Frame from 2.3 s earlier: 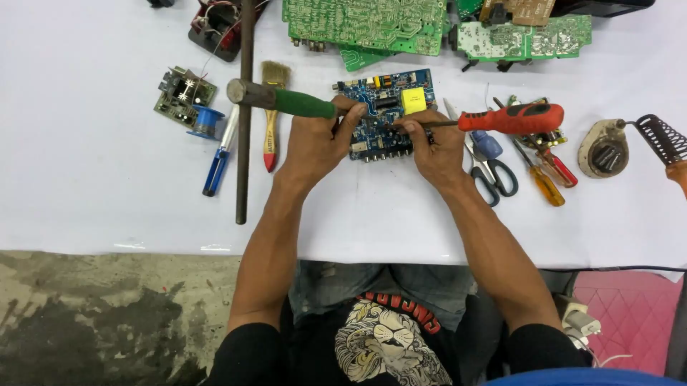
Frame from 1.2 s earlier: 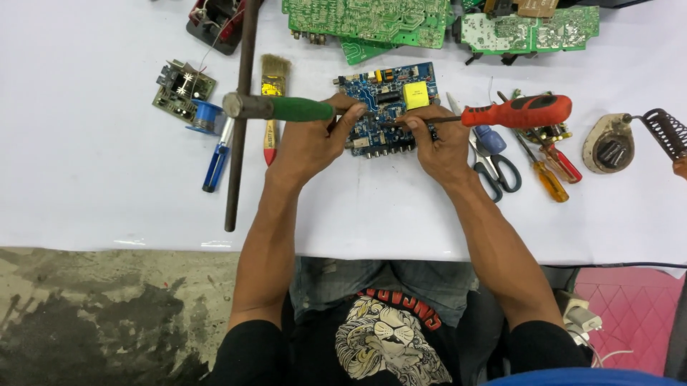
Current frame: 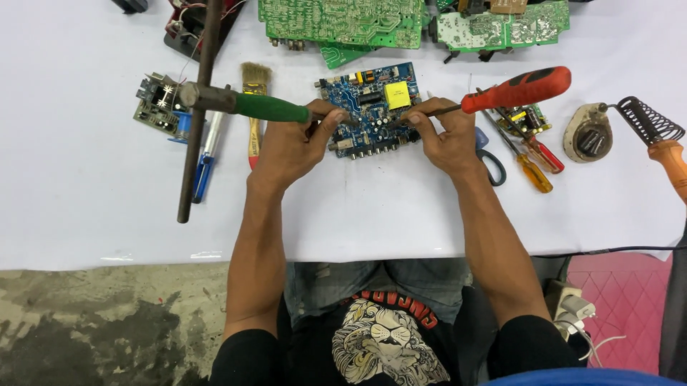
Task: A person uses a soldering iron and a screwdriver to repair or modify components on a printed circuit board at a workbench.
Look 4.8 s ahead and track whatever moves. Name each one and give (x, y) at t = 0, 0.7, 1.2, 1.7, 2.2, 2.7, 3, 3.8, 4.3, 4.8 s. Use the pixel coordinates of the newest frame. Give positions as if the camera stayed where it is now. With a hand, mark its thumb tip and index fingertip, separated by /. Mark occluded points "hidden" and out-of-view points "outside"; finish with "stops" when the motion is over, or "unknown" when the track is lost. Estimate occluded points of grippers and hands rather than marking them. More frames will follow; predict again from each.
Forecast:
T-handle wrench with green grip: (245, 104) (253, 103) (267, 124) (264, 121) (268, 121) (246, 105) (258, 110) (254, 110) (256, 105) (251, 142)
large red and black screwdriver: (485, 99) (495, 88) (493, 79) (500, 75) (503, 77) (506, 76) (528, 73) (514, 71) (515, 68) (478, 112)
left hand: (338, 116)/(338, 124) (346, 120)/(351, 124) (354, 124)/(359, 127) (350, 120)/(356, 123) (350, 121)/(357, 122) (347, 117)/(352, 123) (350, 117)/(353, 123) (350, 118)/(353, 122) (349, 119)/(352, 126) (335, 102)/(345, 99)
right hand: (409, 109)/(406, 118) (418, 104)/(413, 115) (420, 105)/(414, 117) (426, 99)/(421, 113) (426, 96)/(421, 108) (428, 96)/(422, 108) (447, 86)/(440, 99) (440, 92)/(435, 103) (441, 92)/(436, 105) (412, 104)/(408, 104)

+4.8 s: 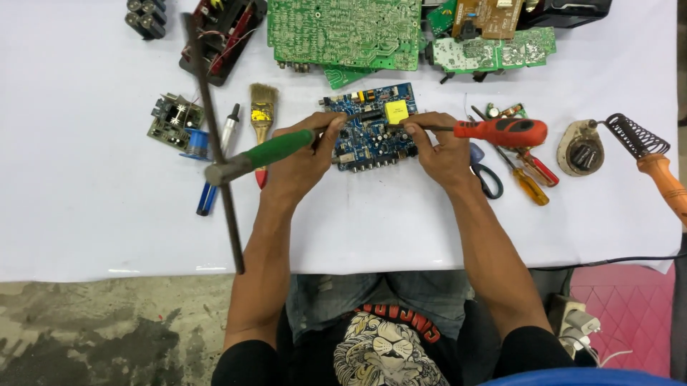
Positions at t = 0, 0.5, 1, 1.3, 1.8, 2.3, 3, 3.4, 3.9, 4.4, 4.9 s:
T-handle wrench with green grip: (259, 157) (285, 142) (281, 140) (276, 142) (268, 126) (263, 137) (209, 185) (183, 176) (195, 188) (202, 186) (229, 172)
large red and black screwdriver: (473, 130) (469, 131) (452, 140) (452, 148) (447, 146) (461, 157) (388, 129) (384, 117) (406, 99) (397, 141) (418, 177)
blue circuit board: (372, 127) (372, 127) (372, 127) (372, 127) (372, 127) (372, 127) (374, 128) (384, 127) (386, 84) (374, 129) (375, 125)
left hand: (339, 119)/(348, 117) (352, 124)/(355, 130) (345, 119)/(348, 125) (339, 115)/(342, 120) (341, 118)/(340, 126) (335, 117)/(339, 126) (289, 112)/(301, 107) (275, 107)/(289, 104) (280, 113)/(288, 101) (285, 111)/(297, 107) (318, 121)/(328, 119)
right hand: (411, 122)/(407, 122) (408, 120)/(401, 121) (388, 127)/(384, 129) (385, 131)/(382, 131) (383, 127)/(377, 128) (432, 111)/(414, 106) (364, 135)/(357, 90) (377, 125)/(366, 86) (396, 88)/(396, 68) (387, 131)/(396, 121) (403, 170)/(417, 160)

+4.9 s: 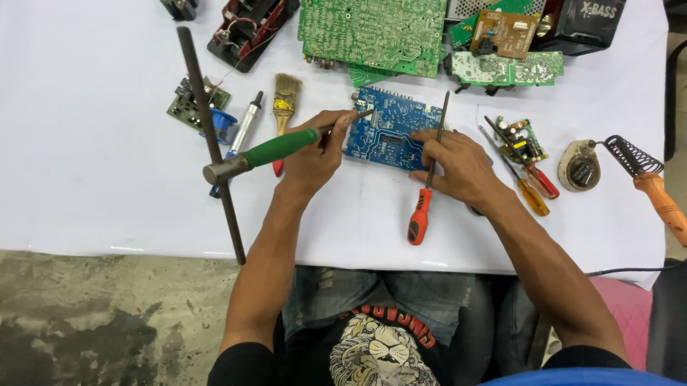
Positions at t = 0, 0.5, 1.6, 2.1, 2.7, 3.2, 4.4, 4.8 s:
T-handle wrench with green grip: (254, 158) (285, 155) (328, 165) (277, 110) (266, 115) (260, 124) (275, 125) (284, 143)
large red and black screwdriver: (428, 182) (459, 171) (475, 165) (479, 162) (472, 160) (521, 146) (496, 152) (500, 145)
left hand: (346, 117)/(354, 115) (369, 126)/(375, 128) (394, 123)/(396, 121) (368, 109)/(369, 116) (360, 113)/(362, 121) (356, 110)/(359, 113) (364, 114)/(369, 123) (367, 111)/(370, 119)
right hand: (414, 175)/(429, 165) (446, 147)/(443, 117) (433, 129)/(427, 124) (436, 127)/(425, 123) (429, 129)/(419, 127) (468, 122)/(452, 124) (456, 116)/(443, 114) (453, 115)/(439, 113)

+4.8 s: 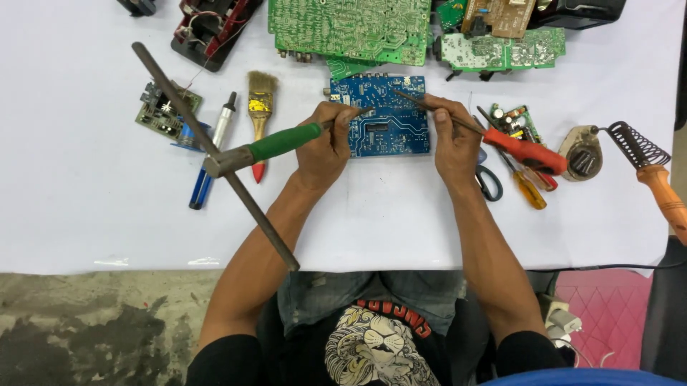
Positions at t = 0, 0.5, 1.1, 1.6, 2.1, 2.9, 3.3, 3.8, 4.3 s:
T-handle wrench with green grip: (260, 150) (270, 153) (303, 209) (270, 161) (279, 165) (272, 161) (260, 162) (264, 141) (229, 112)
large red and black screwdriver: (494, 138) (454, 167) (457, 169) (457, 168) (460, 165) (450, 169) (456, 167) (449, 169) (446, 169)
left hand: (347, 111)/(352, 118) (350, 112)/(356, 116) (371, 123)/(375, 120) (356, 116)/(364, 112) (360, 116)/(369, 113) (351, 111)/(360, 108) (344, 106)/(351, 104) (341, 108)/(347, 110) (333, 100)/(338, 107)
right hand: (443, 107)/(428, 104) (407, 129)/(398, 126) (416, 125)/(408, 119) (416, 125)/(408, 120) (426, 118)/(417, 113) (412, 125)/(404, 119) (418, 123)/(409, 118) (413, 126)/(405, 118) (406, 128)/(398, 123)

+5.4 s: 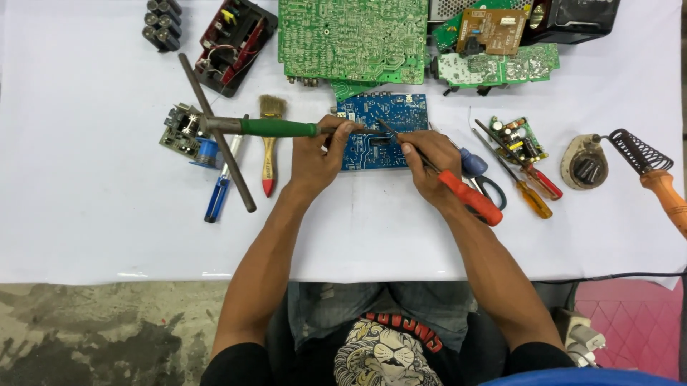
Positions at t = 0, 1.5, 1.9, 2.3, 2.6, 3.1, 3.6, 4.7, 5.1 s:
T-handle wrench with green grip: (250, 127) (233, 116) (240, 120) (242, 131) (235, 126) (232, 132) (240, 131) (234, 90) (253, 95)
large red and black screwdriver: (449, 179) (460, 171) (465, 168) (463, 169) (463, 171) (488, 169) (500, 167) (507, 158) (505, 157)
left hand: (353, 121)/(362, 126) (330, 107)/(341, 116) (338, 109)/(349, 119) (338, 112)/(347, 118) (336, 110)/(347, 119) (338, 115)/(349, 122) (349, 122)/(358, 128) (341, 130)/(347, 138) (354, 138)/(360, 148)
right hand: (406, 143)/(398, 138) (419, 135)/(410, 132) (422, 133)/(414, 128) (425, 130)/(417, 124) (422, 133)/(412, 130) (437, 134)/(429, 136) (444, 134)/(433, 136) (439, 147)/(430, 152) (437, 146)/(429, 150)

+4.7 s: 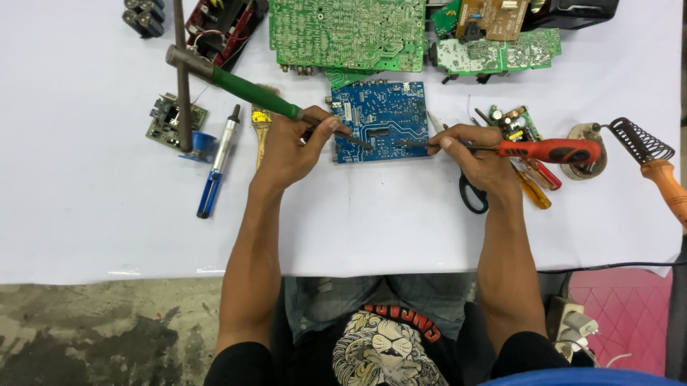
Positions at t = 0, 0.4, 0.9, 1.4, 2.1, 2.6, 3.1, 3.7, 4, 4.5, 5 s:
T-handle wrench with green grip: (223, 78) (243, 84) (241, 88) (244, 93) (245, 97) (242, 106) (253, 104) (231, 144) (262, 151) (244, 140) (247, 152)
large red and black screwdriver: (507, 148) (505, 147) (494, 148) (501, 152) (479, 162) (482, 164) (465, 165) (455, 166) (455, 165) (452, 169) (457, 164)
left hand: (336, 120)/(343, 129) (351, 129)/(356, 139) (352, 127)/(358, 133) (354, 125)/(359, 130) (353, 125)/(359, 131) (356, 124)/(365, 128) (361, 127)/(368, 132) (337, 110)/(349, 110) (344, 118)/(353, 116) (346, 113)/(356, 112) (337, 110)/(347, 108)
right hand: (437, 137)/(428, 142) (436, 136)/(427, 140) (426, 140)/(418, 146) (438, 126)/(428, 128) (427, 129)/(419, 130) (432, 123)/(423, 122) (421, 127)/(413, 125) (414, 125)/(408, 122) (423, 123)/(418, 118) (407, 131)/(401, 126) (422, 121)/(418, 114)

